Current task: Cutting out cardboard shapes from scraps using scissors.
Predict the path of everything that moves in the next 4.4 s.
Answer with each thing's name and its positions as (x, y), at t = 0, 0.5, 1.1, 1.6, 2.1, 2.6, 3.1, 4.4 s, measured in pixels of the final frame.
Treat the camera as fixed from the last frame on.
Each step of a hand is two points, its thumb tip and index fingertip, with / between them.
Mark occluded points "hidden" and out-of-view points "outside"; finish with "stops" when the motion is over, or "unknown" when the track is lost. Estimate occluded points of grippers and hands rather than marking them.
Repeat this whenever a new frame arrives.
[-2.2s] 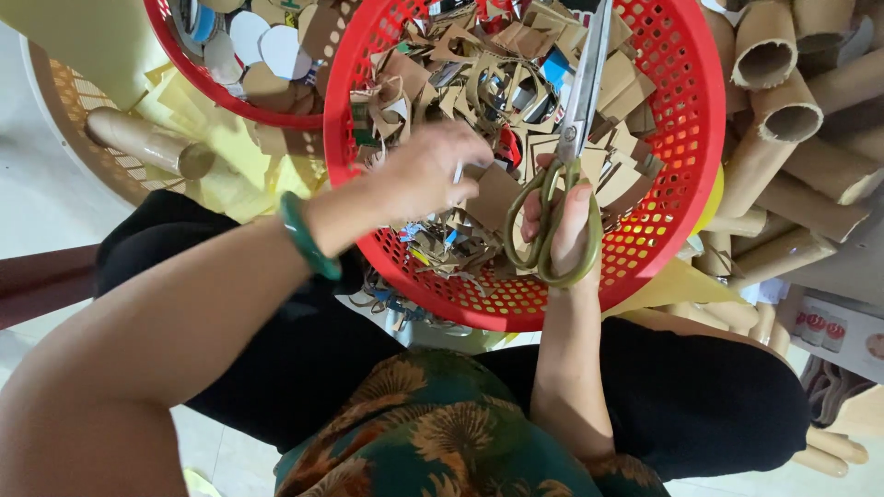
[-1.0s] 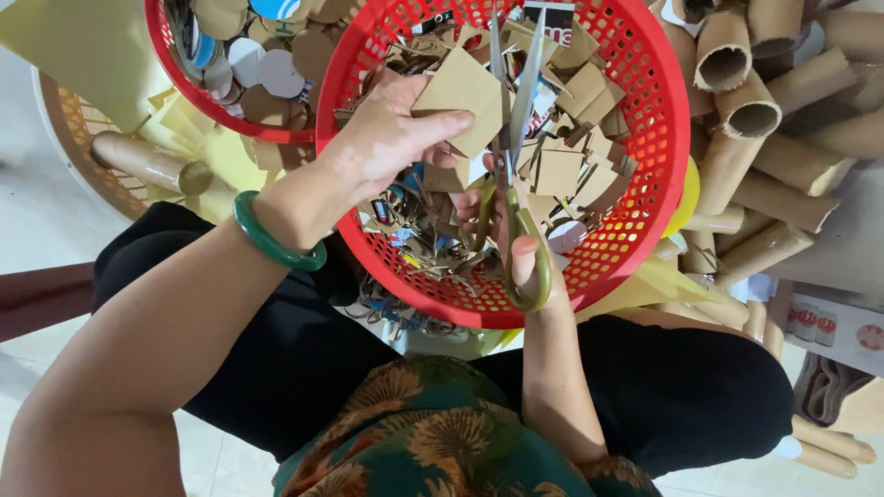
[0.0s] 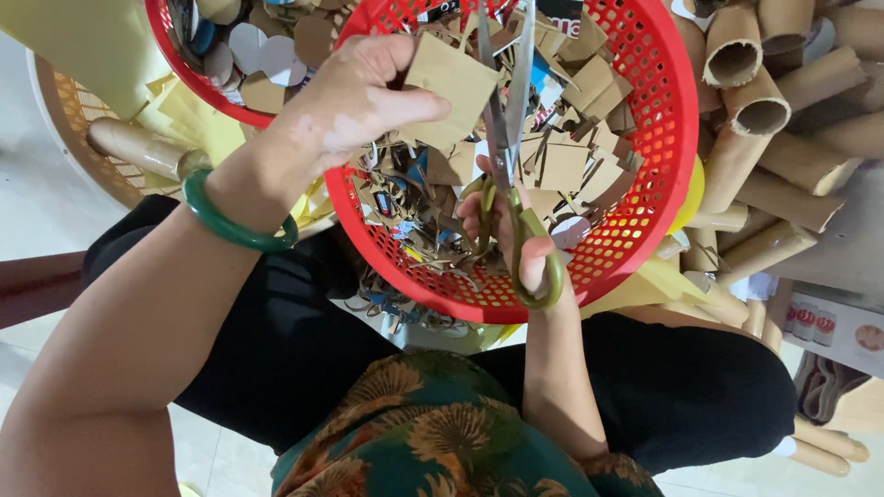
olive-handled scissors: (507, 171) (495, 170) (493, 175) (489, 172) (495, 180) (490, 181) (493, 176) (493, 172)
brown cardboard piece: (447, 92) (447, 96) (440, 117) (441, 107) (433, 114) (438, 135) (436, 114) (444, 102)
left hand: (443, 109)/(464, 76) (458, 102)/(465, 73) (447, 124)/(451, 102) (453, 111)/(457, 89) (448, 128)/(455, 103) (452, 151)/(428, 104) (442, 125)/(450, 93) (442, 114)/(441, 98)
right hand: (557, 247)/(480, 159) (519, 242)/(474, 181) (544, 253)/(471, 189) (533, 249)/(470, 173) (545, 256)/(476, 201) (546, 258)/(464, 189) (543, 253)/(469, 176) (527, 242)/(466, 191)

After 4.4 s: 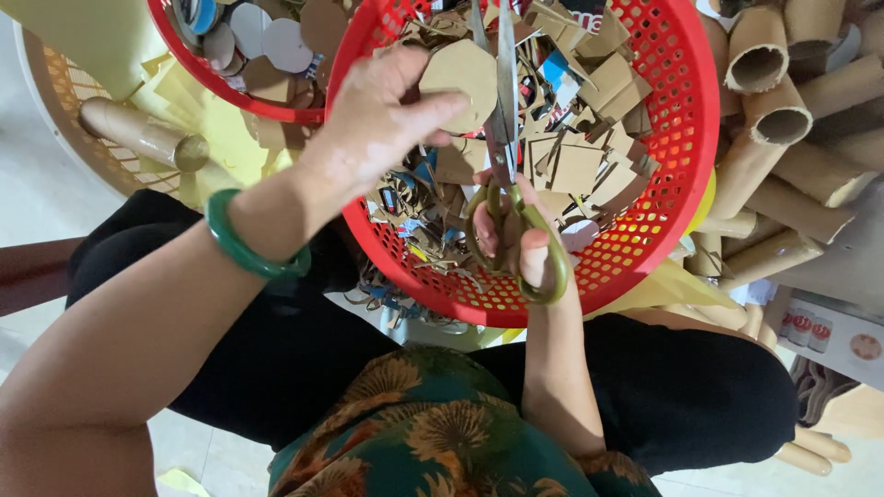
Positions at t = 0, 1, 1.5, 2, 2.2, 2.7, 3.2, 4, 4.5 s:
olive-handled scissors: (506, 163) (505, 169) (506, 169) (571, 142) (568, 145) (562, 155) (554, 154) (522, 159) (514, 156)
brown cardboard piece: (459, 87) (454, 108) (451, 104) hidden hidden hidden hidden hidden hidden
brown cardboard piece with dark specks: (460, 162) (460, 162) (460, 162) (460, 162) (460, 162) (474, 174) (525, 89) (502, 99) (480, 83)
left hand: (456, 100)/(455, 83) (451, 108)/(463, 74) (452, 110)/(464, 89) outside/(396, 3) (465, 176)/(480, 135) (451, 185)/(463, 139) (467, 102)/(462, 79) (476, 99)/(470, 88) (461, 75)/(471, 39)
right hand: (540, 236)/(475, 181) (561, 249)/(479, 170) (537, 233)/(485, 191) (602, 180)/(541, 158) (592, 179)/(540, 157) (572, 182)/(540, 159) (564, 198)/(531, 156) (564, 241)/(497, 155) (553, 242)/(485, 182)

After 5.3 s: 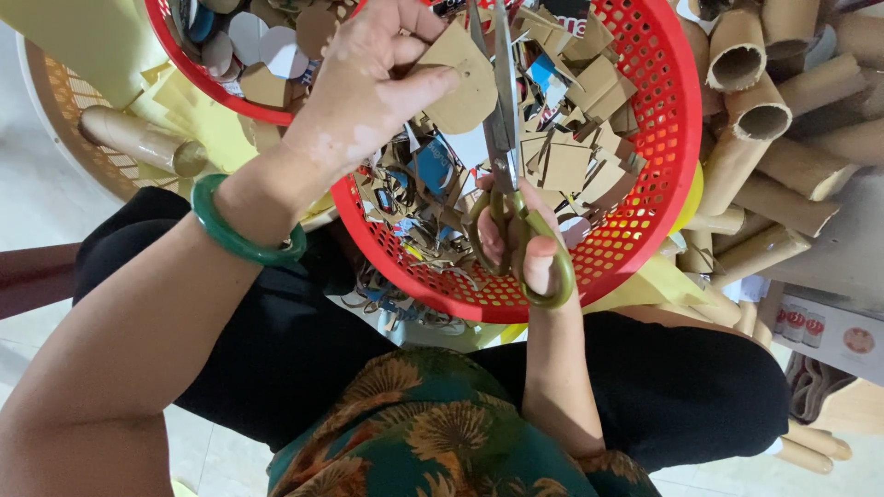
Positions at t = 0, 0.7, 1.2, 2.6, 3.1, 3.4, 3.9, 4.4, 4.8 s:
olive-handled scissors: (506, 166) (504, 168) (508, 167) (506, 170) (509, 169) (554, 151) (565, 152) (574, 161) (527, 169)
brown cardboard piece with dark specks: (454, 80) (458, 93) (459, 92) (449, 94) (445, 95) (406, 25) hidden hidden hidden
white-backed cardboard piece: (467, 145) (467, 145) (467, 145) (467, 145) (467, 145) (467, 145) (490, 140) (511, 80) (509, 93)
left hand: (454, 75)/(441, 40) (463, 90)/(452, 35) (467, 88)/(460, 46) (451, 93)/(454, 71) (449, 84)/(452, 66) (378, 23)/(382, 20) (480, 155)/(496, 132) (491, 79)/(475, 81) (488, 102)/(496, 71)
right hand: (552, 243)/(478, 187) (555, 251)/(476, 165) (557, 250)/(481, 183) (558, 251)/(479, 183) (559, 239)/(484, 187) (591, 198)/(524, 164) (590, 187)/(539, 162) (585, 197)/(546, 163) (574, 248)/(501, 161)

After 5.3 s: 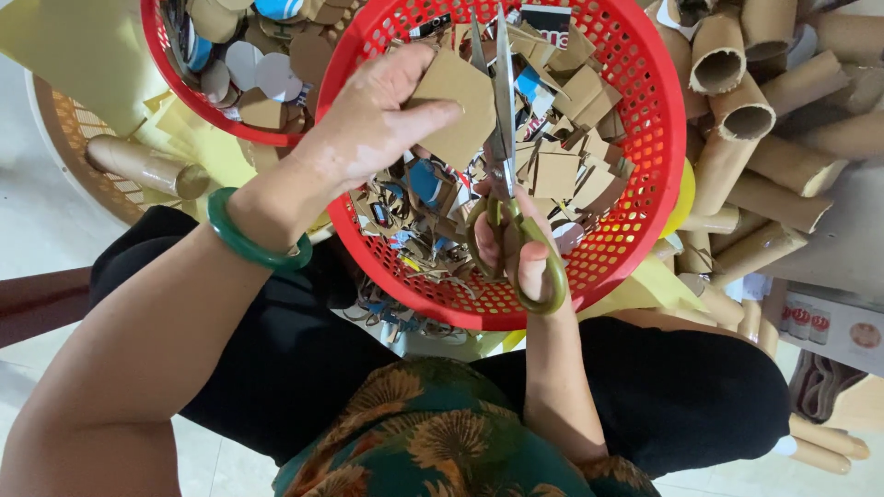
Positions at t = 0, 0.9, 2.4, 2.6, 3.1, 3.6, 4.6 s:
olive-handled scissors: (506, 174) (497, 179) (480, 179) (479, 175) (483, 179) (475, 186) (485, 179)
white-backed cardboard piece: (453, 108) (438, 142) (411, 122) (412, 107) (429, 122) (417, 135) (427, 126)
left hand: (454, 112)/(461, 88) (450, 127)/(445, 105) (444, 92)/(426, 72) (435, 75)/(420, 55) (452, 139)/(444, 113) (430, 154)/(408, 118) (450, 134)/(459, 116)
right hand: (547, 256)/(477, 186) (554, 262)/(471, 188) (540, 250)/(463, 199) (523, 244)/(459, 199) (545, 251)/(458, 188) (530, 258)/(450, 193) (543, 259)/(460, 192)

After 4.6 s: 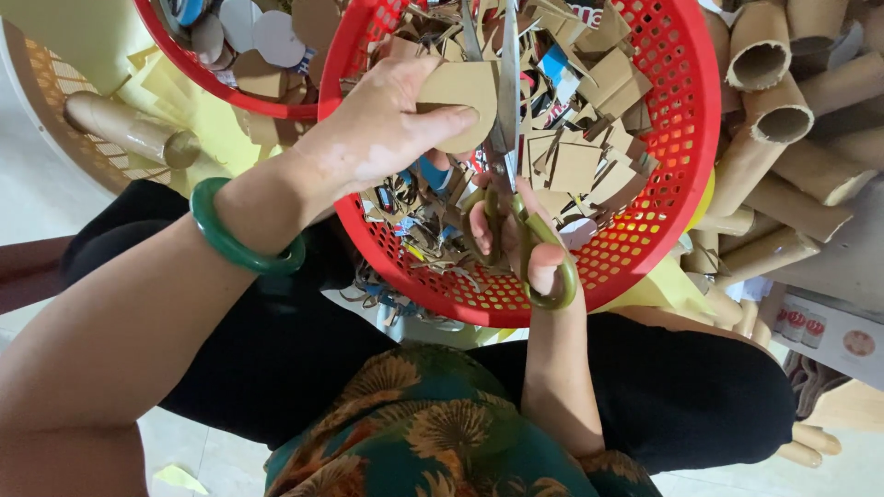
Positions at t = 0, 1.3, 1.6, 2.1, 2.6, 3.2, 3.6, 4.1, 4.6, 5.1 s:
olive-handled scissors: (506, 166) (500, 171) (501, 169) (503, 170) (546, 154) (557, 151) (568, 146) (570, 149) (572, 151) (524, 166)
white-backed cardboard piece: (457, 105) (451, 123) (442, 105) (448, 119) (394, 3) hidden hidden hidden hidden hidden
tan cardboard square: hidden hidden hidden hidden hidden hidden hidden hidden (490, 105) (475, 88)
left hand: (472, 115)/(482, 96) (449, 126)/(462, 98) (437, 103)/(443, 81) (445, 109)/(445, 91) (388, 41)/(386, 34) (451, 163)/(466, 147) (431, 156)/(440, 149) (443, 154)/(474, 121) (486, 107)/(499, 91) (486, 101)/(495, 82)
right hand: (564, 255)/(475, 177) (563, 250)/(467, 181) (559, 245)/(477, 192) (564, 247)/(477, 189) (585, 196)/(517, 167) (581, 183)/(530, 159) (586, 177)/(542, 157) (583, 185)/(543, 160) (577, 184)/(543, 162) (553, 261)/(492, 168)

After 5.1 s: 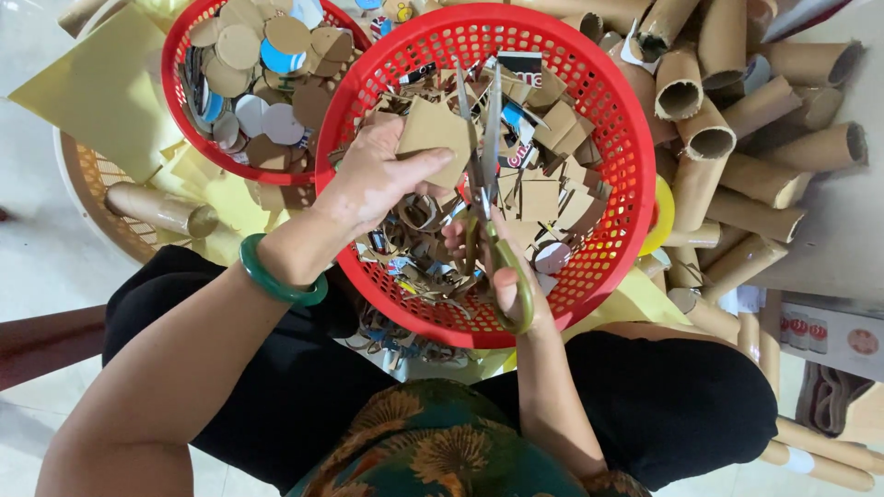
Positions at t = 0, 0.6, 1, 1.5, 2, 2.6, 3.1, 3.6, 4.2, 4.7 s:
olive-handled scissors: (485, 202) (481, 207) (482, 207) (482, 204) (482, 200) (475, 201) (466, 204) stops
tan cardboard square: (437, 141) (434, 151) (426, 148) (432, 142) (436, 149) (432, 147) (411, 144) (398, 144) (426, 147) (425, 164)
left hand: (447, 151)/(454, 135) (446, 163)/(452, 142) (437, 164)/(450, 126) (436, 158)/(424, 134) (438, 157)/(440, 123) (426, 148)/(416, 124) (411, 122)/(400, 111) (412, 120)/(395, 103) (436, 156)/(442, 135) (427, 165)/(424, 140)
right hand: (513, 280)/(463, 206) (507, 279)/(461, 203) (514, 281)/(458, 220) (527, 276)/(458, 216) (534, 275)/(459, 209) (522, 269)/(451, 214) (514, 276)/(451, 219) (505, 271)/(442, 226) (518, 271)/(443, 216) (512, 280)/(439, 209)

